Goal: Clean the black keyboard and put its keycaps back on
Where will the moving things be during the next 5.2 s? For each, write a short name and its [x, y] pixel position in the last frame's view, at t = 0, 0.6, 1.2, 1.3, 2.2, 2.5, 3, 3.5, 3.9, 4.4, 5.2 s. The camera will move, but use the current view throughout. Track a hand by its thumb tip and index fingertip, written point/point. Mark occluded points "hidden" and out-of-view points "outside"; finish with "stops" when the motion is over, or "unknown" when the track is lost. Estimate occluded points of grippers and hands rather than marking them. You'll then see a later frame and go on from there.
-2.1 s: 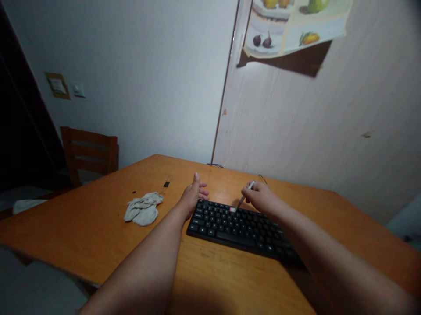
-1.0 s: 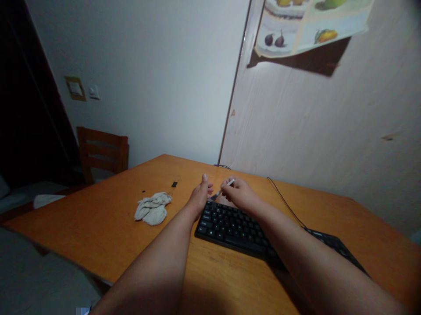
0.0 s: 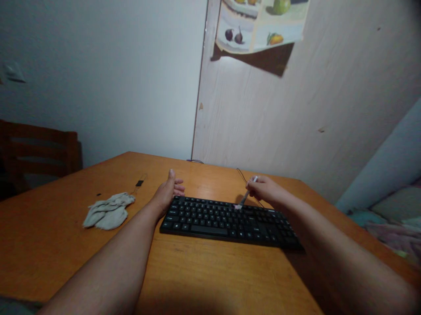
small white-handled brush: [247, 193] [243, 192] [284, 193] [277, 195] [298, 200] [300, 200] [285, 201] [288, 198] [245, 193] [189, 192] [227, 199]
right hand: [247, 187]/[250, 191] [242, 185]/[245, 192] [282, 187]/[284, 193] [278, 188]/[279, 194] [302, 192]/[299, 198] [301, 193]/[301, 199] [291, 194]/[291, 200] [289, 190]/[288, 196] [246, 187]/[248, 191] [185, 186]/[193, 191] [227, 193]/[230, 198]

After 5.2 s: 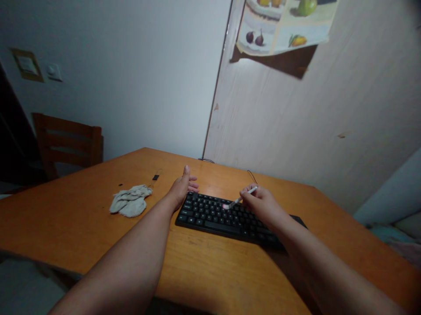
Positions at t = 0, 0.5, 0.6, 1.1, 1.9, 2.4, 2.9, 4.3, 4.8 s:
small white-handled brush: [240, 198] [273, 204] [278, 206] [291, 201] [290, 207] [313, 208] [314, 212] [315, 224] [311, 212]
right hand: [240, 192]/[243, 198] [272, 198]/[276, 204] [276, 199]/[280, 206] [292, 195]/[292, 199] [293, 201]/[294, 205] [314, 202]/[316, 204] [313, 207]/[318, 209] [309, 207]/[314, 215] [309, 203]/[312, 211]

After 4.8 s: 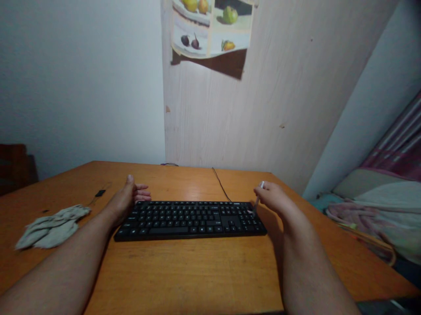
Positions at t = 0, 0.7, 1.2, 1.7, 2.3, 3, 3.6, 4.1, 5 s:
small white-handled brush: [258, 198] [261, 195] [258, 194] [235, 197] [245, 206] [240, 200] [232, 199] [228, 194] [236, 207]
right hand: [255, 189]/[258, 197] [260, 185]/[262, 193] [259, 185]/[260, 193] [235, 189]/[237, 197] [241, 192]/[244, 200] [235, 190]/[240, 199] [229, 190]/[235, 201] [226, 190]/[227, 198] [231, 195]/[237, 204]

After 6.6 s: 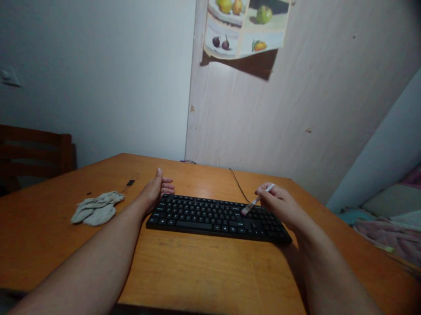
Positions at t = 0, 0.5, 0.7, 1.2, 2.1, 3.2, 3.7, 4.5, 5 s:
small white-handled brush: [258, 199] [222, 196] [196, 191] [171, 191] [226, 197] [177, 192] [182, 198] [223, 202] [255, 200]
right hand: [258, 190]/[259, 196] [222, 189]/[226, 196] [196, 184]/[201, 190] [168, 186]/[173, 192] [225, 190]/[228, 195] [174, 184]/[179, 192] [180, 192]/[184, 198] [221, 197]/[224, 204] [250, 194]/[254, 201]

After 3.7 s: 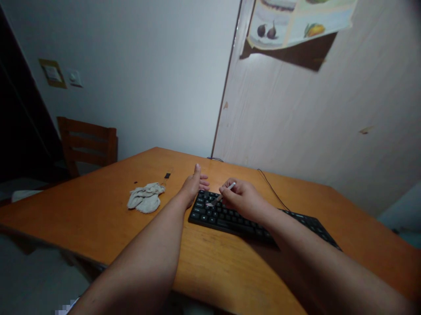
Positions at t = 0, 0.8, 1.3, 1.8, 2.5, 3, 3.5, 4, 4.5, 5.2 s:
small white-handled brush: [222, 195] [265, 204] [303, 206] [251, 195] [214, 200] [241, 206] [277, 213] [315, 211] [254, 203] [213, 204]
right hand: [220, 189]/[223, 196] [263, 199]/[266, 207] [297, 200]/[301, 208] [251, 192]/[253, 198] [213, 196]/[215, 201] [241, 200]/[242, 206] [276, 206]/[279, 212] [309, 205]/[316, 211] [253, 198]/[256, 204] [214, 205]/[215, 207]

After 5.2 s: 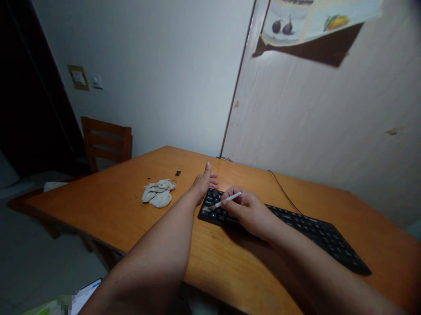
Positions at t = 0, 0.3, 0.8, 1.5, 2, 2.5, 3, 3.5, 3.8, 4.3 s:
small white-handled brush: [223, 202] [238, 206] [271, 214] [316, 224] [279, 208] [226, 206] [255, 202] [266, 195] [253, 202] [244, 201]
right hand: [224, 203]/[224, 205] [238, 207]/[238, 207] [269, 210]/[272, 213] [309, 216]/[315, 224] [280, 203]/[278, 210] [226, 203]/[227, 209] [252, 195]/[253, 201] [262, 190]/[264, 197] [251, 195]/[253, 205] [245, 196]/[244, 205]

